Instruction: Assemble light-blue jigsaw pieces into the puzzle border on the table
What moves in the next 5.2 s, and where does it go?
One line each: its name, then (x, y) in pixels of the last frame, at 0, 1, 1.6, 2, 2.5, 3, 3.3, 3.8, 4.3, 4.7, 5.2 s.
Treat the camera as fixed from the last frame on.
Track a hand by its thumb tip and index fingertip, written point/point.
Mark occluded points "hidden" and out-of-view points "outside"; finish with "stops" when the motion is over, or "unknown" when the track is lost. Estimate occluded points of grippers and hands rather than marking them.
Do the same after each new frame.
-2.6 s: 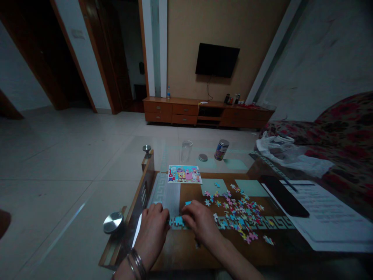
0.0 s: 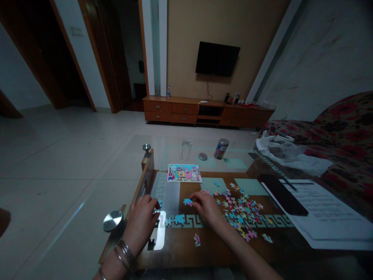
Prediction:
left hand: (153, 213)/(158, 210) (157, 220)/(164, 217) (154, 219)/(163, 215) (160, 222)/(166, 218) (160, 224)/(166, 218) (160, 225)/(166, 219) (161, 225)/(167, 219) (161, 223)/(167, 220) (161, 223)/(168, 220) (160, 223)/(167, 220) (154, 220)/(163, 215)

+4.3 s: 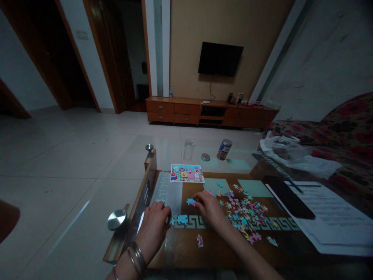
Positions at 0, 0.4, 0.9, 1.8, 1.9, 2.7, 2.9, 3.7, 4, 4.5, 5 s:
left hand: (164, 223)/(171, 220) (163, 223)/(170, 220) (157, 219)/(166, 215) (164, 223)/(168, 217) stops

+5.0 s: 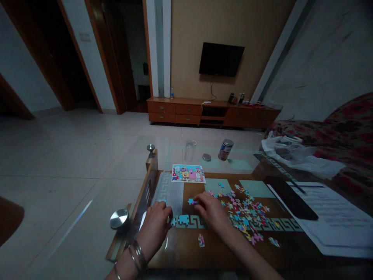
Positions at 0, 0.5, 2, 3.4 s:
light-blue joined jigsaw pieces: (184, 219) (182, 217) (180, 210) (180, 210)
left hand: (165, 223)/(172, 221) (166, 224)/(173, 221) (172, 231)/(179, 227) (194, 253)/(191, 224)
right hand: (199, 206)/(193, 203) (187, 220)/(184, 216) (206, 194)/(202, 194) (196, 204)/(193, 203)

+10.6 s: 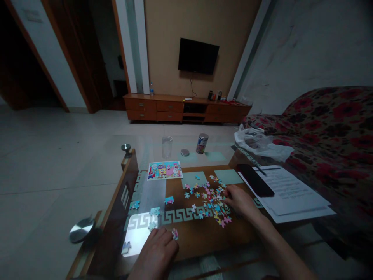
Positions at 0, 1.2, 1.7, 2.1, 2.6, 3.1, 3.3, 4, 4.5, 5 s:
small light-blue jigsaw piece: (224, 192) (152, 200) (150, 200) (150, 202) (151, 201) (151, 202) (151, 202) (148, 200) stops
left hand: (170, 249)/(174, 258) (128, 204)/(133, 206) (125, 203)/(129, 204) stops
right hand: (228, 199)/(226, 198) (160, 195)/(155, 194) (156, 209)/(153, 211) (155, 202)/(149, 200) (161, 197)/(153, 192) (158, 200)/(153, 197) (158, 200)/(152, 197) (152, 201)/(149, 199) (159, 196)/(153, 195) (151, 201)/(149, 200)

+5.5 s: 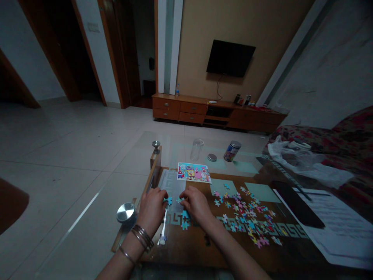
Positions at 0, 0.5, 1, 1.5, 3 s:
small light-blue jigsaw piece: (179, 200) (179, 200) (178, 200) (180, 200) (187, 202)
left hand: (163, 201)/(167, 200) (163, 201)/(167, 201) (163, 201)/(167, 200) (163, 201)/(167, 201) (184, 202)/(187, 200)
right hand: (182, 202)/(180, 199) (183, 202)/(180, 199) (183, 202)/(180, 199) (184, 200)/(181, 199) (204, 202)/(200, 200)

